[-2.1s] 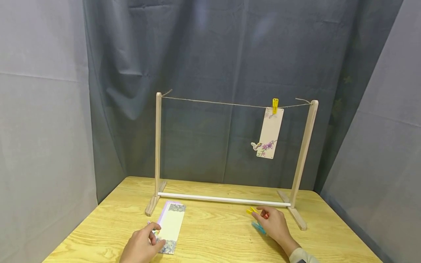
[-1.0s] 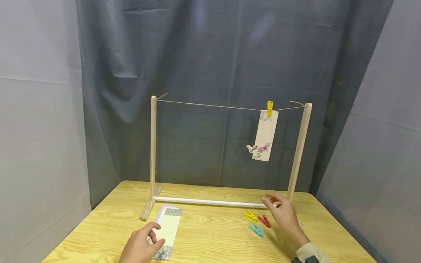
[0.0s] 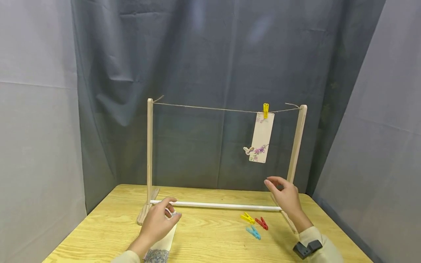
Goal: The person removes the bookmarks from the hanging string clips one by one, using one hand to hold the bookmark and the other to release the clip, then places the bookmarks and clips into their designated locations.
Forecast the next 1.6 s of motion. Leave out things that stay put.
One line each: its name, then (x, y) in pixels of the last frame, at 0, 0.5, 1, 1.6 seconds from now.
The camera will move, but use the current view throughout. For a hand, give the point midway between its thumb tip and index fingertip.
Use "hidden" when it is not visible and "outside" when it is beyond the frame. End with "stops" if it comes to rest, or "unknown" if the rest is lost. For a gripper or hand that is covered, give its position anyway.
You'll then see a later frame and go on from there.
left hand: (187, 206) (203, 190) (219, 175) (236, 157)
right hand: (270, 179) (274, 159) (277, 138) (280, 123)

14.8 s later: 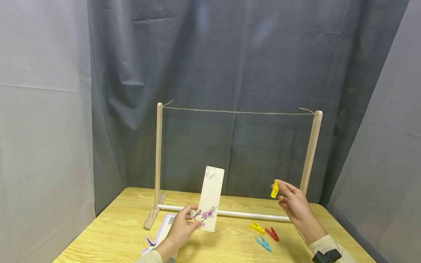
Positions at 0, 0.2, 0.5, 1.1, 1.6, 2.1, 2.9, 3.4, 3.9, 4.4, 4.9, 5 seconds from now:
cream bookmark with bird and purple flowers: (210, 199) (210, 201) (207, 202) (197, 206) (189, 211) (185, 217) (183, 224) (178, 231) (177, 233) (174, 235) (175, 241) (175, 241)
yellow plastic clothespin: (275, 190) (276, 193) (277, 198) (278, 210) (282, 227) (279, 230) (279, 234) (279, 238) (279, 239) stops
left hand: (208, 213) (207, 214) (204, 216) (194, 221) (188, 225) (184, 231) (181, 237) (173, 243) stops
right hand: (281, 181) (281, 183) (282, 188) (280, 198) (280, 212) (278, 224) (278, 230) (277, 234) (277, 236) stops

